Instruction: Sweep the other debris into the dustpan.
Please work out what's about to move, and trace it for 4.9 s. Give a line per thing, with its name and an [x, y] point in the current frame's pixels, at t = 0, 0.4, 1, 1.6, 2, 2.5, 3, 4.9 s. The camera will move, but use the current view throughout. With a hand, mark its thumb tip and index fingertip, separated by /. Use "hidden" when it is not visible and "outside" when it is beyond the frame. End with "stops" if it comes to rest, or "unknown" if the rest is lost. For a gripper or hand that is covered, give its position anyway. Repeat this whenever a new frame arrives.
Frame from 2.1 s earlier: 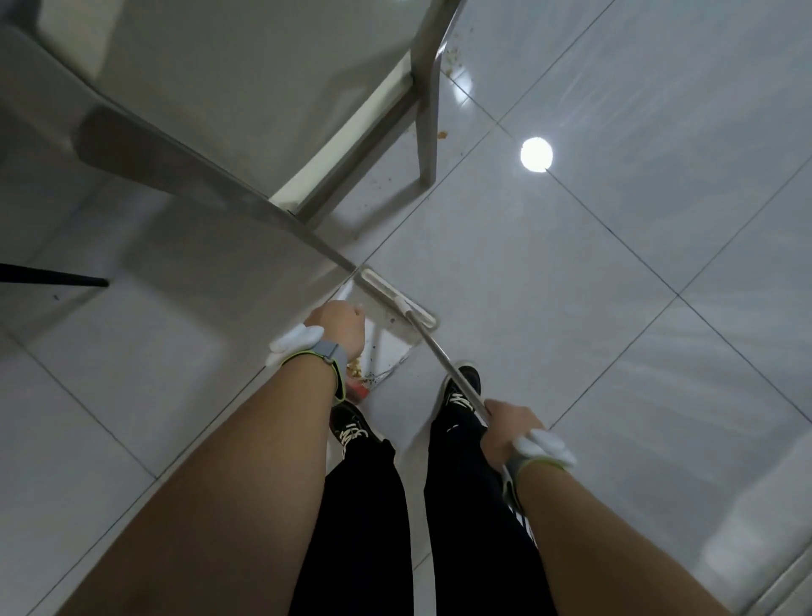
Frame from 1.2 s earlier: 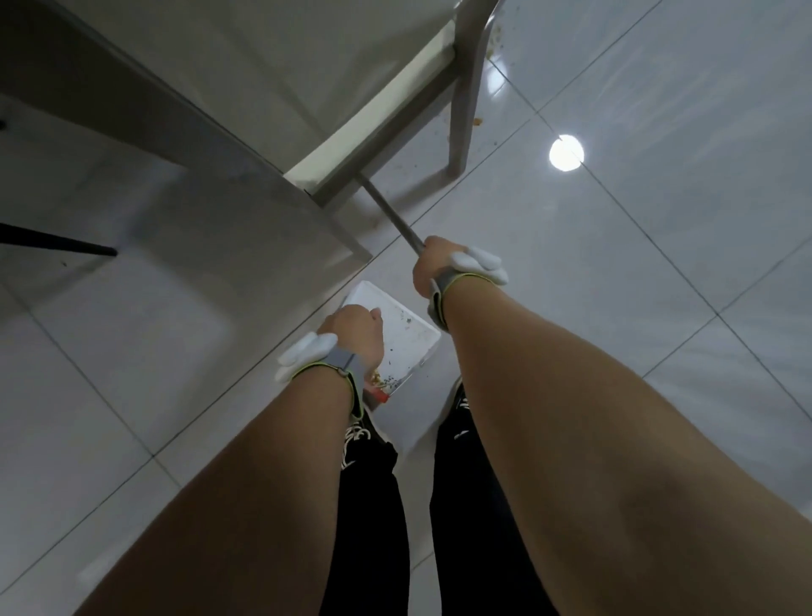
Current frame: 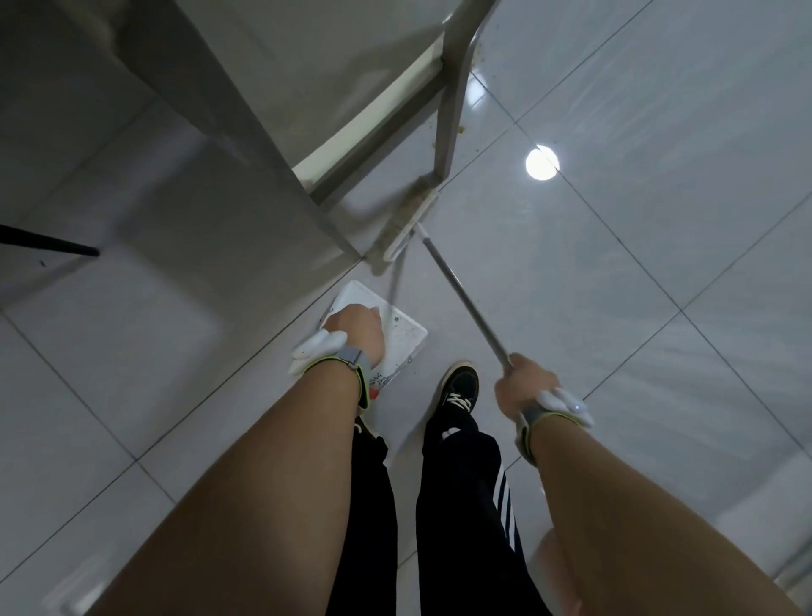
white broom with metal handle: [457, 287] [427, 263] [449, 270] [464, 326] [487, 324] [550, 262] [548, 284] [421, 408]
white and red long-handled dustpan: [387, 335] [385, 342] [387, 341] [384, 347] [386, 365] [426, 342] [456, 326] hidden
left hand: [366, 313]/[357, 319] [368, 313]/[356, 333] [367, 319]/[356, 318] [370, 321]/[357, 346] [376, 324]/[355, 358] [408, 301]/[388, 340] [440, 286]/[414, 321] unknown
right hand: [509, 375]/[505, 376] [483, 345]/[480, 344] [503, 359]/[499, 363] [516, 429]/[516, 428] [547, 424]/[540, 424] [576, 344]/[573, 357] [565, 365]/[569, 352] [454, 466]/[449, 468]

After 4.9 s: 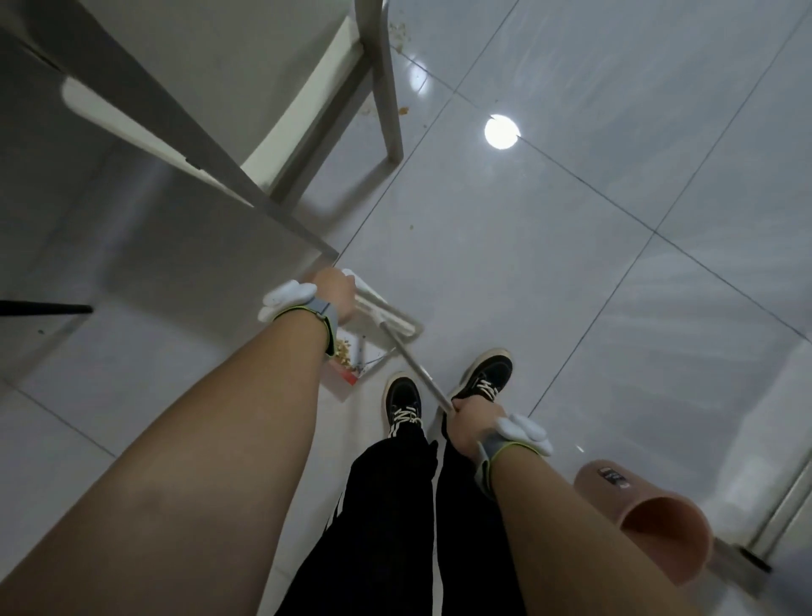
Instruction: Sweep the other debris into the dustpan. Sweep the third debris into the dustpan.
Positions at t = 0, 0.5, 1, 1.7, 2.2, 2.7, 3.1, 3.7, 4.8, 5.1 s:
white broom with metal handle: [416, 366] [497, 257] [505, 294] outside outside outside outside outside outside outside
white and red long-handled dustpan: hidden [392, 300] [440, 271] [660, 11] outside outside outside outside outside outside
right hand: [457, 409]/[455, 414] [525, 324]/[520, 327] [573, 337]/[563, 344] [807, 28]/[799, 42] outside outside outside outside outside outside

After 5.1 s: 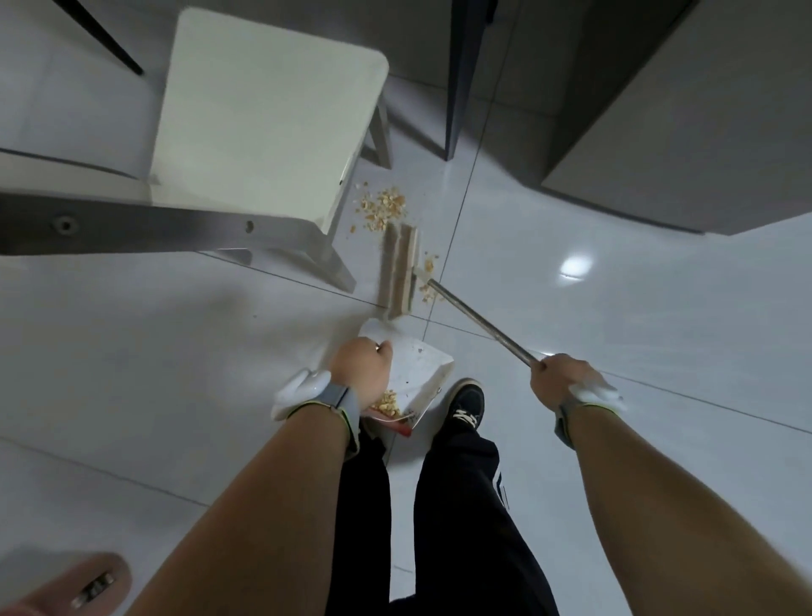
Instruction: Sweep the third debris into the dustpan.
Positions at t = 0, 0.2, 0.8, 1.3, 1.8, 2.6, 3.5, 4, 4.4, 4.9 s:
white broom with metal handle: [475, 316] [430, 301] [461, 305] [470, 327] [517, 316] [518, 326] [501, 340] [432, 389] [428, 303] [422, 395]
white and red long-handled dustpan: [403, 375] [407, 369] [393, 351] [393, 352] [402, 357] [410, 342] [387, 354] [367, 357] [345, 348] [348, 346]
left hand: [383, 339]/[381, 374] [392, 339]/[384, 380] [388, 334]/[378, 364] [382, 326]/[369, 356] [388, 321]/[371, 347] [405, 296]/[387, 314] [367, 312]/[355, 331] [346, 323]/[342, 339] [327, 311]/[320, 332] [327, 307]/[320, 325]
right hand: [539, 358]/[546, 378] [478, 352]/[481, 362] [509, 372]/[506, 399] [495, 398]/[503, 411] [522, 359]/[518, 337] [533, 379]/[528, 381] [516, 388]/[516, 388] [469, 449]/[471, 465] [458, 353]/[462, 361] [484, 434]/[475, 422]

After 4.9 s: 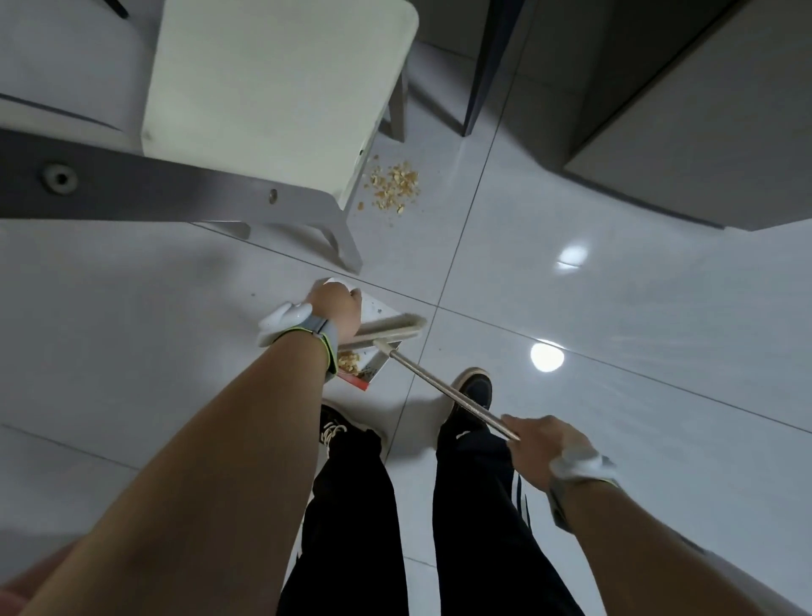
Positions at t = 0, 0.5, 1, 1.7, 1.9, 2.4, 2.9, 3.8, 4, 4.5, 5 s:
white broom with metal handle: [447, 390] [482, 307] [431, 233] [408, 209] [455, 237] [419, 207] [465, 267] [499, 238] [513, 208] [492, 236] [514, 267]
white and red long-handled dustpan: [370, 335] [392, 344] [424, 313] [429, 292] [437, 289] [435, 300] [437, 314] [443, 314] [444, 311] [439, 303] [445, 304]
left hand: [350, 292]/[339, 311] [367, 304]/[360, 330] [393, 277]/[387, 313] [412, 252]/[410, 274] [418, 251]/[410, 273] [412, 251]/[409, 278] [421, 270]/[417, 291] [427, 271]/[416, 293] [428, 268]/[418, 290] [420, 261]/[413, 282] [428, 266]/[419, 287]
right hand: [515, 435]/[503, 421] [514, 379]/[515, 378] [485, 282]/[486, 285] [444, 254]/[442, 254] [508, 294]/[501, 301] [451, 254]/[451, 255] [514, 338]/[504, 354] [527, 306]/[532, 308] [545, 290]/[548, 277] [526, 305]/[523, 300] [549, 342]/[546, 346]

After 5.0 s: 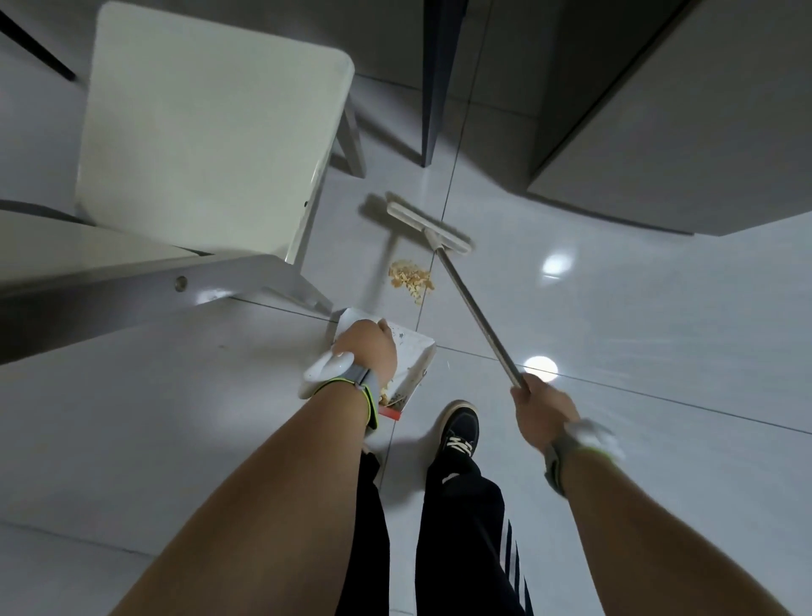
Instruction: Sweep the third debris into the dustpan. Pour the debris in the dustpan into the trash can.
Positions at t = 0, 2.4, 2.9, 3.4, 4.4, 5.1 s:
white broom with metal handle: [475, 309] [427, 449] [387, 472] [384, 478] outside outside
white and red long-handled dustpan: [401, 359] hidden hidden [270, 458] [455, 543] outside
right hand: [518, 387]/[516, 390] [487, 519]/[481, 509] [416, 540]/[423, 532] [415, 565]/[427, 571] outside outside

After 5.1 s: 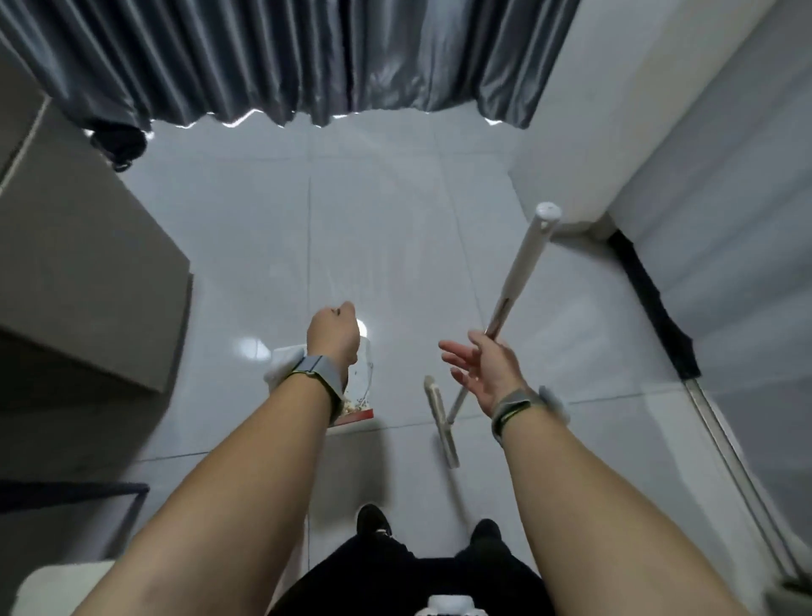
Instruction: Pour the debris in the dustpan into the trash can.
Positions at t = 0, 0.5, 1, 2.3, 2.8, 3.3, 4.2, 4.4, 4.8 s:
white broom with metal handle: [490, 335] [699, 597] outside outside outside outside outside stops
white and red long-handled dustpan: [349, 378] [604, 487] outside outside outside outside outside outside outside
left hand: [345, 308]/[342, 324] [602, 413]/[596, 443] outside outside outside outside outside outside outside
right hand: [472, 333]/[469, 337] [692, 585]/[672, 612] outside outside unknown

